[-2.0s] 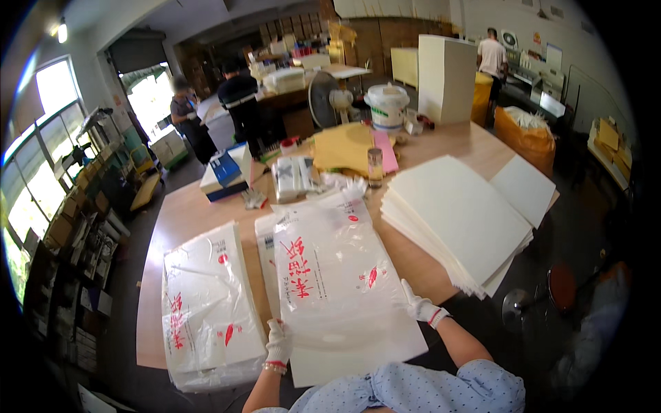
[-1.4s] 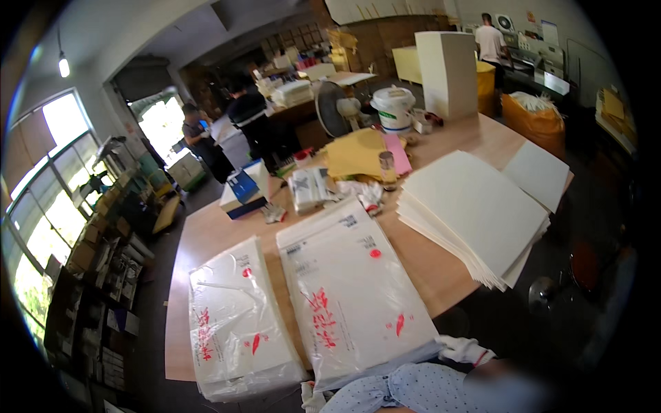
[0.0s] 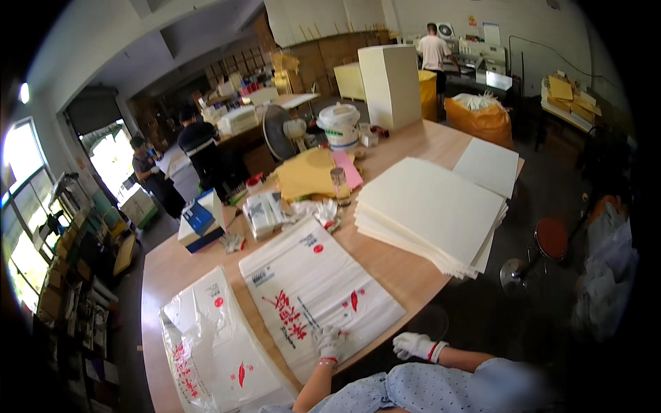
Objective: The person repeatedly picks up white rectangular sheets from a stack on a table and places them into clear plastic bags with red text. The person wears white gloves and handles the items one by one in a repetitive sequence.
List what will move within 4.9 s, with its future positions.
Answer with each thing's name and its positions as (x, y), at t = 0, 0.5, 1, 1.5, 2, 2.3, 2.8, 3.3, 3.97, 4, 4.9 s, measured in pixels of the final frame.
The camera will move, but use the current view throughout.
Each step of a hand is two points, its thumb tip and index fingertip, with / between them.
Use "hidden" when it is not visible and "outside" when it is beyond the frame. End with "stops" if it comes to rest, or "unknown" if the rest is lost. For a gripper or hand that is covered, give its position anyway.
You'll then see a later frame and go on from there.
clear plastic bag with red text: (315, 294) (322, 287) (315, 279) (324, 285) (311, 290) (311, 290) (311, 290) (299, 292) (308, 262) (312, 260) (343, 305)
white rectangular sheet: (434, 206) (434, 206) (434, 206) (443, 205) (438, 202) (436, 268) (421, 273) (369, 300) (348, 301) (351, 302) (342, 304)
left hand: (352, 332)/(346, 330) (339, 321)/(337, 325) (299, 279)/(299, 271) (280, 300)/(272, 285) (423, 292)/(427, 292) (390, 305)/(394, 300) (366, 305)/(357, 283) (305, 268)/(311, 260) (319, 301)/(314, 293) (310, 303)/(305, 297) (321, 392)/(321, 392)
right hand: (399, 343)/(395, 346) (350, 329)/(345, 330) (326, 315)/(322, 306) (458, 275)/(459, 251) (459, 252)/(458, 248) (474, 288)/(468, 284) (431, 308)/(431, 302) (429, 326)/(430, 322) (373, 252)/(373, 241) (377, 254)/(376, 243) (434, 337)/(430, 328)

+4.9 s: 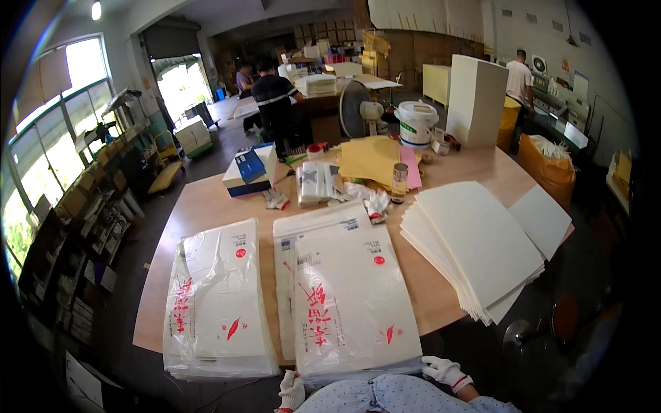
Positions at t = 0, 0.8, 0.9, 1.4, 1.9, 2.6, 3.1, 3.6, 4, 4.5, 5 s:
clear plastic bag with red text: (353, 301) (213, 299) (216, 293) stops
white rectangular sheet: (353, 301) (214, 297) (217, 292) stops
clear plastic bag with red text: (310, 222) (310, 222) (310, 222) (335, 279) (330, 276) (340, 280) (333, 279) (333, 279) (333, 279) (315, 271) (335, 252)
white rectangular sheet: (480, 237) (480, 237) (480, 237) (480, 237) (480, 237) (481, 237) (487, 235) (445, 310) (447, 294) (383, 320) (358, 305)
left hand: (297, 376)/(297, 376) (176, 370)/(181, 368) (226, 377)/(228, 377) (346, 330)/(341, 328) (302, 278)/(307, 277) (304, 281)/(294, 265) (421, 323)/(425, 318) (396, 348)/(407, 328) (330, 284)/(310, 258) (351, 262)/(356, 251) (350, 309)/(354, 298)
right hand: (424, 364)/(423, 353) (275, 365)/(274, 368) (308, 361)/(305, 363) (395, 346)/(392, 348) (372, 311)/(374, 309) (469, 309)/(484, 283) (474, 293)/(473, 284) (453, 341)/(448, 333) (439, 348)/(441, 340) (412, 348)/(413, 342) (400, 273)/(406, 266)

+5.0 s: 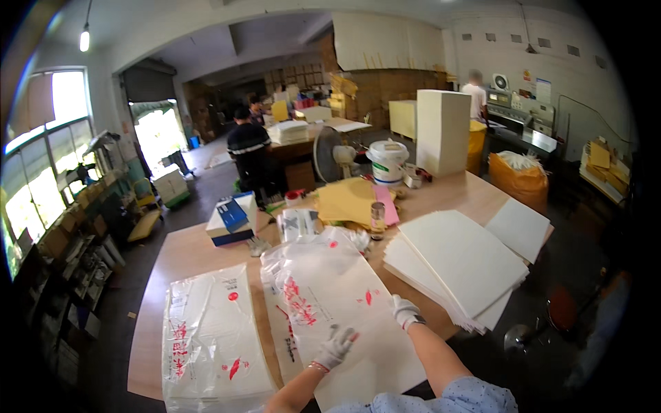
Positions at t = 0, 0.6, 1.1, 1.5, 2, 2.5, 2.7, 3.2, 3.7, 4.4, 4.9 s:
clear plastic bag with red text: (328, 289) (358, 345) (337, 335) (224, 325) (215, 339) stops
white rectangular sheet: (356, 336) (361, 346) (338, 335) (225, 322) (215, 337) stops
clear plastic bag with red text: (279, 330) (279, 330) (279, 330) (279, 330) (279, 330) (329, 316) (332, 312) (338, 310) (343, 314) (333, 312) (333, 312)
white rectangular sheet: (463, 258) (463, 258) (463, 258) (463, 258) (463, 258) (463, 258) (463, 258) (463, 258) (466, 258) (446, 324) (440, 314)
left hand: (349, 341)/(352, 329) outside/(309, 404) (304, 403)/(306, 404) (171, 395)/(172, 396) (303, 412)/(301, 410) (342, 355)/(338, 358) (332, 333)/(333, 337) (323, 298)/(321, 283) (302, 331)/(295, 312) (395, 353)/(398, 338) (331, 326)/(323, 305)
right hand: (392, 302)/(397, 295) (429, 388)/(432, 362) (419, 369)/(415, 369) (308, 379)/(302, 377) (350, 387)/(344, 390) (368, 372)/(362, 373) (352, 343)/(350, 343) (338, 347)/(338, 344) (468, 310)/(472, 290) (481, 344)/(475, 344) (442, 359)/(445, 357)

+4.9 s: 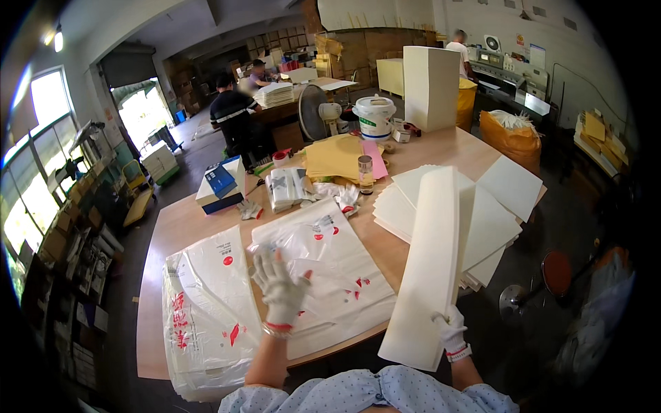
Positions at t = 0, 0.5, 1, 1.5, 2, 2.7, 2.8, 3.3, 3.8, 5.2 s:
clear plastic bag with red text: (320, 274) (308, 270) (311, 241) (324, 257) (343, 305) (213, 287) (204, 292) (209, 310) stops
white rectangular sheet: (432, 268) (362, 294) (348, 287) (341, 306) (346, 307) (213, 286) (204, 289) (207, 304) stops
left hand: (320, 283)/(310, 261) (312, 246)/(315, 241) (359, 291)/(355, 275) (287, 303)/(285, 301) (317, 391)/(313, 388) (163, 381)/(162, 371) (158, 379)/(157, 369) (185, 379)/(181, 375) (275, 389)/(269, 386) (321, 257)/(323, 244)
right hand: (436, 316)/(438, 314) (422, 331)/(420, 330) (384, 272)/(394, 256) (386, 272)/(388, 261) (421, 347)/(424, 325) (297, 343)/(293, 345) (288, 350)/(284, 352) (256, 297)/(259, 296) (284, 354)/(284, 348) (330, 294)/(327, 289)

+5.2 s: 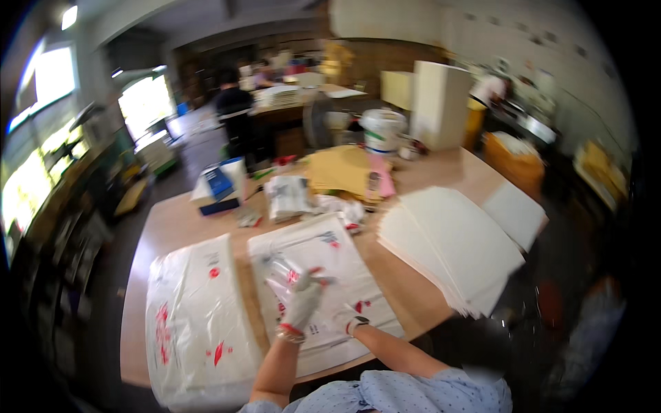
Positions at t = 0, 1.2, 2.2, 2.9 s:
clear plastic bag with red text: (318, 289) (321, 292) (351, 281) (326, 282)
white rectangular sheet: (460, 243) (434, 310) (374, 313) (340, 330)
left hand: (319, 284)/(320, 269) (403, 353)/(404, 329) (409, 330)/(416, 308) (280, 338)/(278, 324)
right hand: (322, 316)/(319, 310) (448, 330)/(443, 328) (398, 322)/(398, 312) (393, 318)/(393, 296)

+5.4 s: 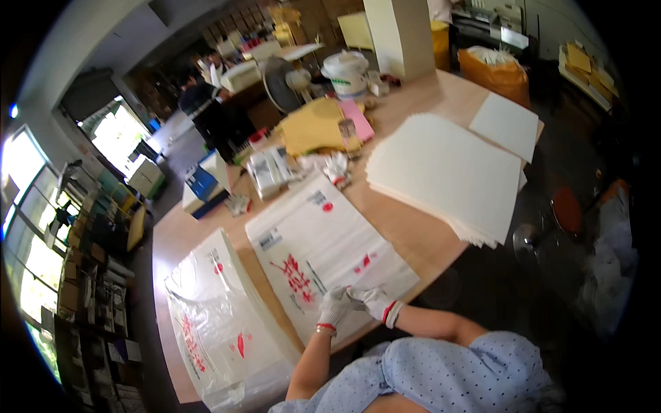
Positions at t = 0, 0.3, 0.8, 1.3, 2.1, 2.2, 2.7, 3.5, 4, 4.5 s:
clear plastic bag with red text: (325, 256) (322, 258) (334, 256) (345, 257) (326, 261) (326, 260) (348, 242) (338, 249) (353, 282) (306, 293)
white rectangular sheet: (449, 176) (449, 176) (449, 176) (458, 175) (447, 238) (455, 233) (405, 263) (365, 283) (354, 283) (309, 284)
left hand: (343, 290)/(343, 293) (307, 261)/(307, 254) (299, 267)/(284, 248) (435, 261)/(443, 255) (378, 271)/(358, 249) (363, 262)/(354, 243) (394, 244)/(387, 228) (317, 322)/(305, 317) (344, 371)/(340, 371) (273, 379)/(277, 381)
right hand: (358, 294)/(355, 297) (341, 291)/(335, 281) (447, 271)/(445, 251) (489, 236)/(488, 230) (456, 284)/(458, 276) (468, 294)/(468, 283) (428, 287)/(431, 279) (421, 265)/(419, 244) (439, 310)/(434, 292) (386, 302)/(379, 297)

